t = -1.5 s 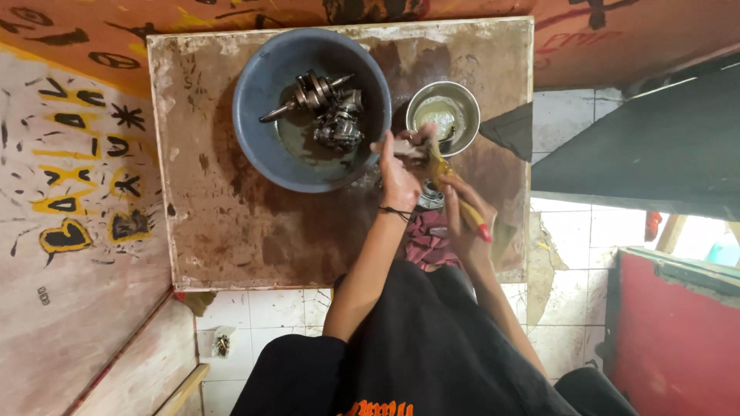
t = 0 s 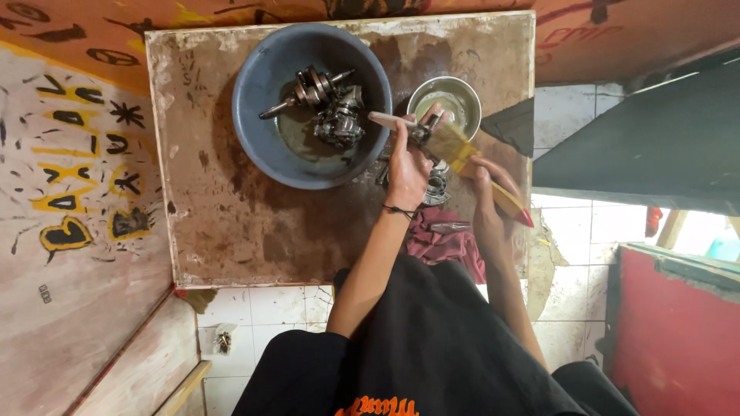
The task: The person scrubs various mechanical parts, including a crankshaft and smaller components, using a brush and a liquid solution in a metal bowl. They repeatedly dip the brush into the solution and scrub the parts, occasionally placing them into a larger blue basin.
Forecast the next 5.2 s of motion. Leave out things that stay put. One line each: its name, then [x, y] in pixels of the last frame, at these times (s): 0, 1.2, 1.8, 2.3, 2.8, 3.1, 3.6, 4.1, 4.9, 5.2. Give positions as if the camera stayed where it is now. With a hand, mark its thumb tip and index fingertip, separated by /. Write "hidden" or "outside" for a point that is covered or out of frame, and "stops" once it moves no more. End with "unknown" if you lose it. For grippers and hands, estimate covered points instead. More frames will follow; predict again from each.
yellow paintbrush with red tip: [476, 169] [491, 166] [477, 169] [482, 155] [425, 141] [408, 140] [404, 155] [405, 155] [406, 171] [416, 168]
silver footpeg with dark bracket: [407, 128] [430, 146] [415, 124] [391, 148] [386, 147] [369, 147] [361, 144] [365, 131] [384, 135] [391, 122]
left hand: [393, 122]/[415, 115] [421, 127]/[445, 123] [437, 114]/[435, 124] [410, 176]/[408, 173] [384, 177]/[382, 180] [368, 175]/[374, 170] [361, 146]/[346, 141] [365, 135]/[369, 143] [358, 137]/[381, 136] [374, 130]/[380, 116]
right hand: [481, 169]/[472, 160] [486, 163]/[480, 153] [471, 162]/[465, 151] [482, 148]/[473, 142] [424, 135]/[415, 132] [403, 141]/[397, 137] [400, 150]/[396, 145] [398, 155]/[394, 150] [406, 175]/[398, 164] [411, 167]/[407, 157]

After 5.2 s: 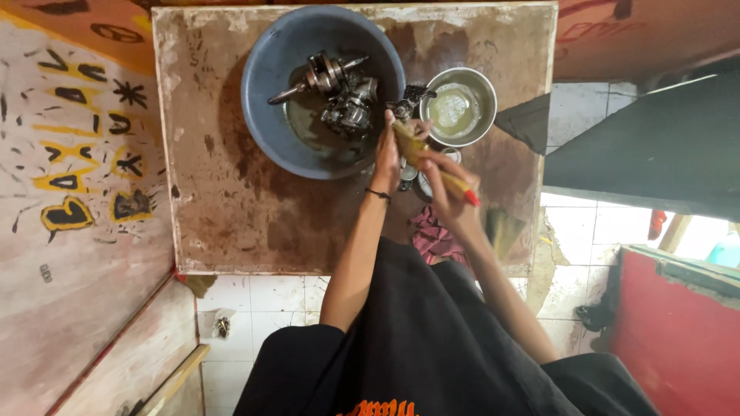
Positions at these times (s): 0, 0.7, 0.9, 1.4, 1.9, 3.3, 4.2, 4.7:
yellow paintbrush with red tip: [432, 164] [453, 179] [469, 165] [452, 179] [489, 155] [510, 146] [471, 155] [479, 161]
silver footpeg with dark bracket: [406, 116] [415, 110] [417, 116] [414, 120] [410, 111] [428, 130] [430, 152] [434, 129]
left hand: [389, 123]/[395, 109] [414, 106]/[433, 117] [426, 118]/[443, 125] [415, 112]/[447, 125] [416, 118]/[433, 121] [429, 137]/[436, 140] [415, 132]/[439, 131] [421, 124]/[443, 110]
right hand: [427, 163]/[424, 153] [449, 171]/[437, 167] [460, 161]/[448, 156] [450, 178]/[440, 168] [481, 155]/[474, 145] [504, 141]/[497, 132] [469, 152]/[462, 143] [476, 152]/[468, 144]

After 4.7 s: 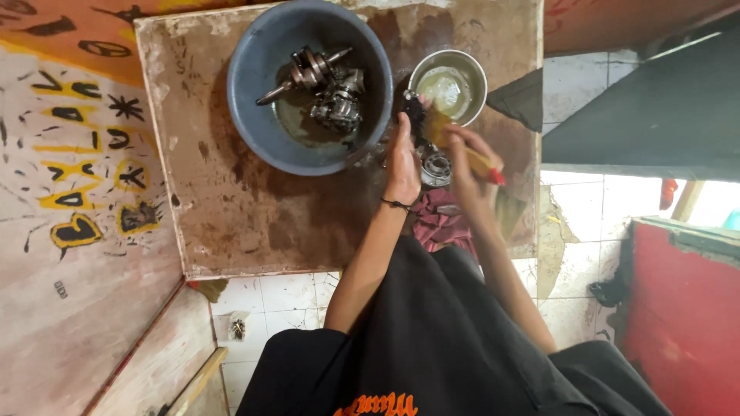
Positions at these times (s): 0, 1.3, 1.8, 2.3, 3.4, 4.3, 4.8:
yellow paintbrush with red tip: [460, 146] [460, 154] [456, 159] [502, 179] [482, 190] [475, 187] [479, 193]
silver footpeg with dark bracket: [413, 118] [398, 112] [375, 140] [416, 163] [428, 168] stops
steel crankshaft: [310, 69] [310, 69] [310, 69] [310, 69] [310, 69] [297, 76] [274, 87]
left hand: [400, 113]/[422, 97] [379, 106]/[403, 86] [400, 118]/[402, 121] [418, 183]/[412, 183] [339, 128]/[292, 97] [316, 82]/[283, 87] [278, 77]/[257, 66]
right hand: [456, 137]/[448, 129] [461, 146]/[452, 141] [457, 154]/[448, 148] [506, 171]/[498, 167] [474, 184]/[470, 179] [471, 179]/[467, 177] [474, 188]/[471, 185]

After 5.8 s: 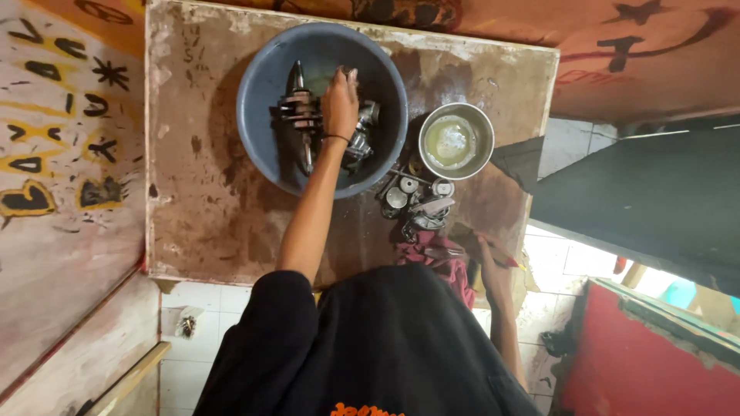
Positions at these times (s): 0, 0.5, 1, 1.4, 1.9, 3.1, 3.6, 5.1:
yellow paintbrush with red tip: [483, 245] [413, 184] [405, 203] [394, 212] [401, 216] [404, 213] [404, 213] [426, 211]
dark bent metal rod: [343, 79] [385, 148] [394, 152] [392, 156] [372, 157] [377, 171] [367, 157] [384, 152]
left hand: [355, 73]/[351, 76] [381, 146]/[394, 126] [377, 137]/[402, 122] [365, 124]/[394, 110] [370, 131]/[392, 107] [345, 139]/[367, 156] [347, 132]/[362, 149] [366, 129]/[385, 137]
right hand: [482, 241]/[478, 236] [404, 179]/[400, 168] [398, 212]/[396, 193] [390, 226]/[384, 207] [393, 226]/[391, 206] [396, 214]/[393, 196] [403, 218]/[396, 206] [422, 205]/[409, 193]

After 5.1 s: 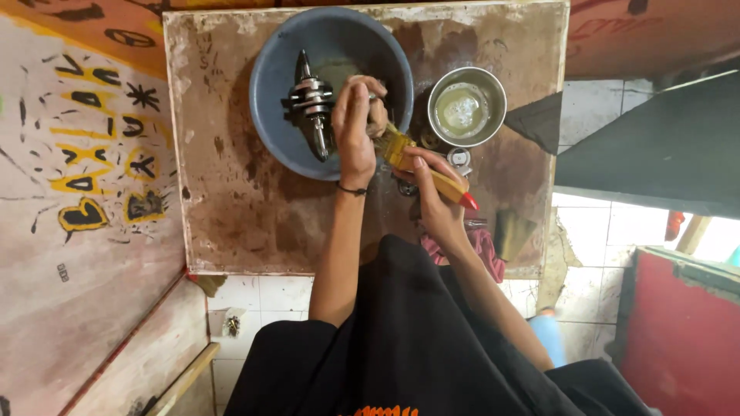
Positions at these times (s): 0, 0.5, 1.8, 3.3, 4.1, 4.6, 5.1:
yellow paintbrush with red tip: [423, 168] [468, 144] [488, 116] [429, 173] [405, 152] [408, 132] [406, 150]
dark bent metal rod: [372, 106] [347, 123] [347, 151] [392, 130] [371, 109] stops
left hand: [354, 87]/[374, 94] [336, 93]/[354, 101] [349, 147]/[352, 128] [379, 105]/[402, 109] [364, 92]/[383, 96] [363, 94]/[383, 85] [350, 78]/[371, 63]
right hand: [419, 161]/[406, 152] [462, 136]/[458, 130] [485, 101]/[482, 103] [422, 176]/[417, 165] [397, 158]/[391, 143] [408, 131]/[398, 120] [399, 153]/[394, 141]

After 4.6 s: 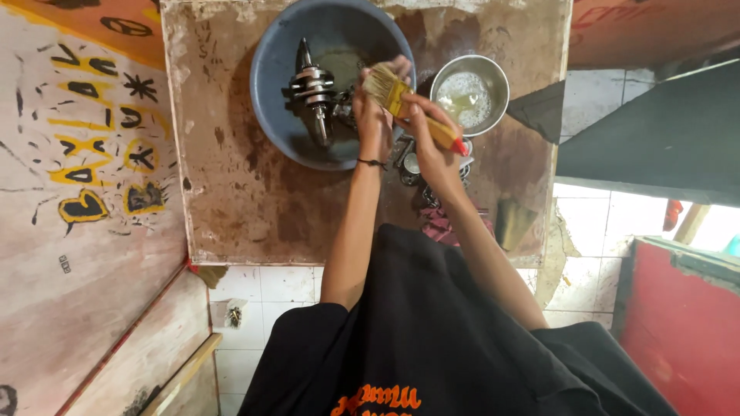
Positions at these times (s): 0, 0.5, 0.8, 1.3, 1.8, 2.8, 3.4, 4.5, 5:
yellow paintbrush with red tip: [414, 110] [412, 129] [409, 122] [415, 148] [421, 162] [430, 138] [459, 120] [456, 141] [470, 144]
dark bent metal rod: [372, 88] [374, 88] [382, 80] [385, 93] [396, 86] [410, 102] [412, 91] [438, 85] [429, 101]
left hand: [367, 74]/[387, 64] [354, 55]/[375, 40] [373, 49]/[396, 41] [382, 54]/[402, 49] [403, 58]/[422, 54] [354, 47]/[373, 66] [416, 105]/[402, 109] [416, 109]/[420, 106] [395, 96]/[415, 116]
right hand: [415, 109]/[404, 98] [405, 132]/[399, 119] [403, 130]/[396, 112] [409, 153]/[404, 139] [411, 159]/[406, 142] [429, 129]/[421, 126] [449, 127]/[447, 110] [449, 155]/[444, 138] [460, 150]/[452, 130]

